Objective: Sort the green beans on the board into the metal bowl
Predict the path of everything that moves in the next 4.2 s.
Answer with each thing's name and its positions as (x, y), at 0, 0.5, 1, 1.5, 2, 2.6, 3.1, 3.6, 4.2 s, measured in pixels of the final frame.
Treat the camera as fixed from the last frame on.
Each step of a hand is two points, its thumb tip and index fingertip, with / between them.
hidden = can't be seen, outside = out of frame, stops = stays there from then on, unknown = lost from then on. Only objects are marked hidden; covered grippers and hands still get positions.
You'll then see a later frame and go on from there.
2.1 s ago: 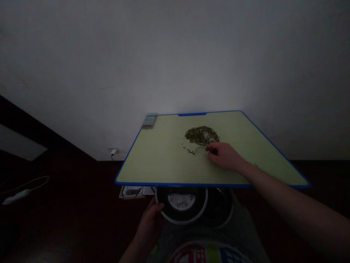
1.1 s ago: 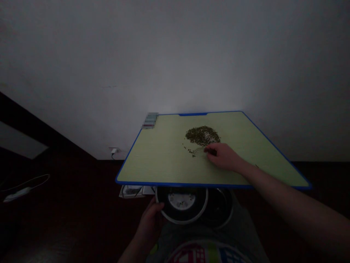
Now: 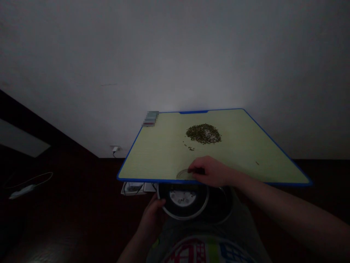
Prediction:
clear plastic protractor: (185, 175) (190, 177) (200, 149) (201, 148) stops
right hand: (196, 175)/(189, 175) (199, 177)/(192, 178) (207, 154)/(201, 152) (209, 153)/(204, 151) (209, 152)/(205, 149) (209, 152)/(204, 150) (209, 150)/(204, 148) stops

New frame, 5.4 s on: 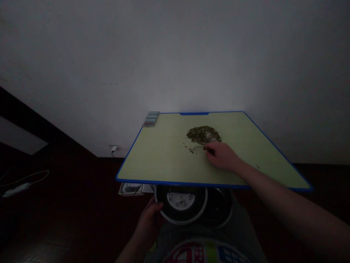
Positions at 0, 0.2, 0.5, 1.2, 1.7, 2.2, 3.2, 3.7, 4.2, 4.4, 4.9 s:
right hand: (209, 152)/(203, 150) (209, 152)/(203, 150) (208, 155)/(202, 154) (202, 153)/(197, 152) (208, 152)/(203, 151) (208, 152)/(202, 151) (207, 153)/(201, 151) (206, 148)/(201, 147) (205, 146)/(200, 145) (206, 147)/(201, 146) (205, 156)/(200, 154)

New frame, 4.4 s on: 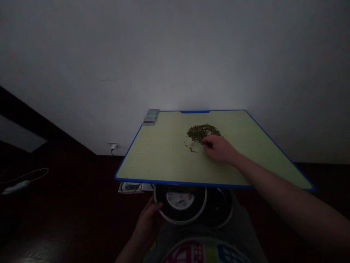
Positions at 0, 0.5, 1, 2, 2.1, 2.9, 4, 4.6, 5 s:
right hand: (207, 146)/(202, 145) (206, 155)/(200, 153) (206, 153)/(201, 151) (205, 157)/(202, 157) (204, 157)/(201, 157) (206, 150)/(200, 151) (207, 146)/(202, 147) (212, 149)/(207, 148) (210, 147)/(205, 146)

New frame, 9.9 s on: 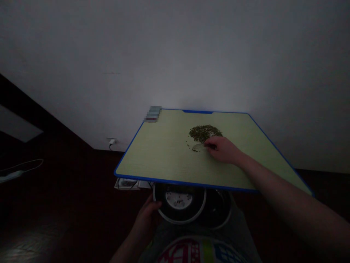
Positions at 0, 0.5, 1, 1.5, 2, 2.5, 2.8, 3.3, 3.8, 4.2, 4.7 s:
clear plastic protractor: (200, 147) (198, 151) (190, 162) (186, 171) (184, 177) (184, 182) (189, 170) (197, 147) (197, 148) (194, 139) (195, 143)
right hand: (209, 148)/(204, 147) (208, 154)/(202, 153) (201, 164)/(196, 165) (198, 173)/(192, 173) (195, 178)/(189, 177) (194, 185)/(190, 186) (201, 172)/(196, 173) (206, 149)/(201, 149) (205, 151)/(200, 150) (201, 140)/(198, 141) (202, 142)/(198, 143)

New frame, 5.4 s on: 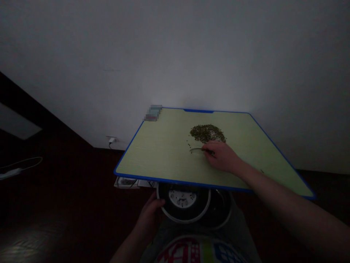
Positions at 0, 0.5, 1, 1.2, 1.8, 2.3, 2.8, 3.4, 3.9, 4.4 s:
clear plastic protractor: (198, 150) (197, 163) (195, 181) (195, 183) (197, 147) (196, 144) (188, 143) (194, 156) (199, 165) (203, 165)
metal bowl: (183, 199) (183, 199) (183, 198) (182, 197) (182, 199) (183, 199) (178, 198) (170, 199) (169, 198) (170, 195)
left hand: (165, 201)/(166, 185) (166, 201)/(166, 184) (165, 200)/(165, 183) (164, 200)/(165, 184) (165, 200)/(165, 185) (165, 201)/(165, 184) (162, 200)/(161, 184) (156, 204)/(157, 192) (155, 202)/(156, 196) unknown
right hand: (206, 152)/(202, 153) (206, 164)/(202, 167) (204, 181)/(199, 184) (205, 184)/(199, 187) (205, 151)/(201, 149) (204, 148)/(199, 147) (197, 144)/(192, 145) (202, 155)/(197, 158) (207, 163)/(202, 166) (210, 163)/(205, 166)

